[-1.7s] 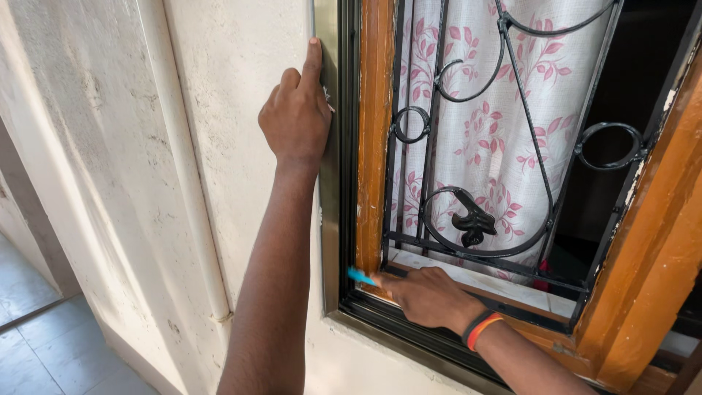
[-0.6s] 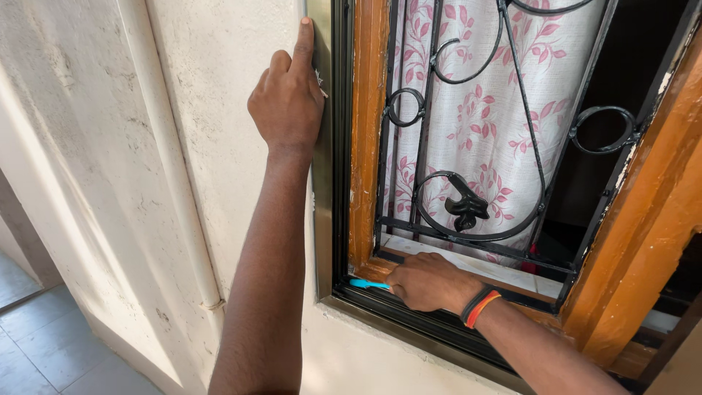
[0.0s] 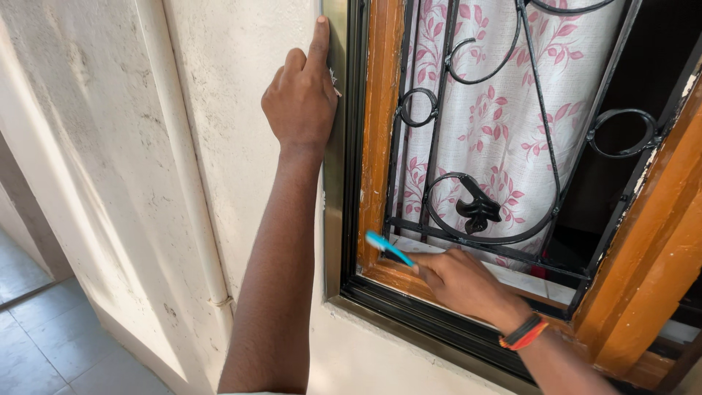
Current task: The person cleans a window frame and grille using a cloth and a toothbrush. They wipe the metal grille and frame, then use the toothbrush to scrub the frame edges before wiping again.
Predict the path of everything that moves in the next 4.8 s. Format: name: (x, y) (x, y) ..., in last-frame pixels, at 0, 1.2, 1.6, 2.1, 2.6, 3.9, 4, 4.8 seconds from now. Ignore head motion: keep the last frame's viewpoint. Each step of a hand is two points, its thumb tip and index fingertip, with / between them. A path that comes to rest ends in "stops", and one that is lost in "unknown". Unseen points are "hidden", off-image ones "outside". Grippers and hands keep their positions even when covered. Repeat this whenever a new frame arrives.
blue toothbrush: (411, 264) (372, 145) (375, 106) outside outside (379, 2) (384, 66) (371, 44)
small crumpled whitish cloth: (333, 83) (333, 85) (332, 78) (334, 69) (333, 69) (328, 84) (329, 90) (338, 93)
left hand: (316, 61)/(317, 19) (314, 64)/(319, 20) (315, 57)/(318, 15) (316, 50)/(319, 6) (316, 44)/(317, 5) (313, 58)/(317, 18) (313, 67)/(318, 20) (320, 73)/(325, 21)
right hand: (418, 271)/(410, 264) (372, 162)/(378, 155) (375, 119)/(379, 109) outside outside (375, 6)/(379, 17) (383, 65)/(386, 78) (374, 47)/(376, 60)

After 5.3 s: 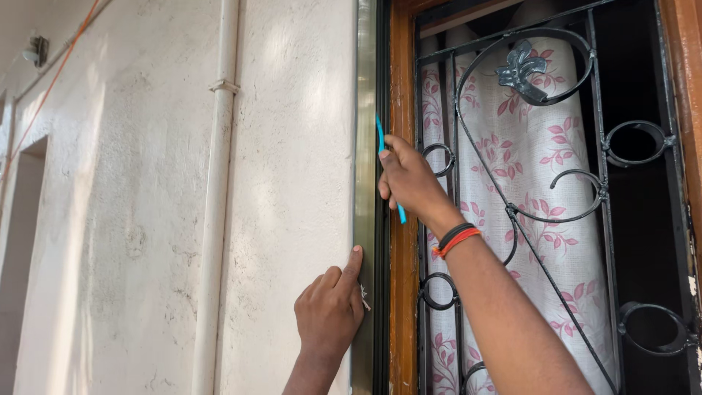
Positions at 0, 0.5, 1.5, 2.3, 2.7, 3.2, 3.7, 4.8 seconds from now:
blue toothbrush: (385, 165) outside outside hidden hidden hidden hidden hidden
small crumpled whitish cloth: (363, 296) (367, 303) (381, 331) (428, 261) (389, 84) outside (374, 16) (372, 162)
left hand: (350, 279)/(357, 248) (352, 279)/(362, 255) (368, 300)/(373, 282) (389, 255)/(394, 227) (377, 195)/(344, 137) (362, 194)/(347, 142) (358, 197)/(347, 147) (355, 203)/(361, 149)
right hand: (383, 151)/(383, 141) outside/(393, 361) outside (408, 257)/(410, 246) (398, 91)/(400, 71) outside (381, 32)/outside (382, 173)/(369, 121)

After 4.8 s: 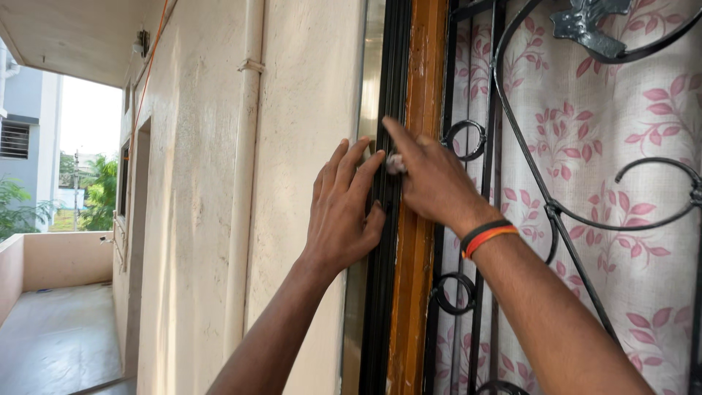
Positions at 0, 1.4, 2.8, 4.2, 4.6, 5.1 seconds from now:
small crumpled whitish cloth: (394, 163) (390, 35) outside (365, 224) (372, 184) (379, 106)
left hand: (370, 208)/(376, 151) (368, 205)/(380, 171) (361, 205)/(375, 175) (362, 266)/(332, 216) (359, 268)/(331, 221) (359, 270)/(333, 222)
right hand: (405, 176)/(391, 118) (384, 48)/(388, 42) outside (366, 234)/(359, 223) (361, 183)/(362, 175) (363, 128)/(378, 108)

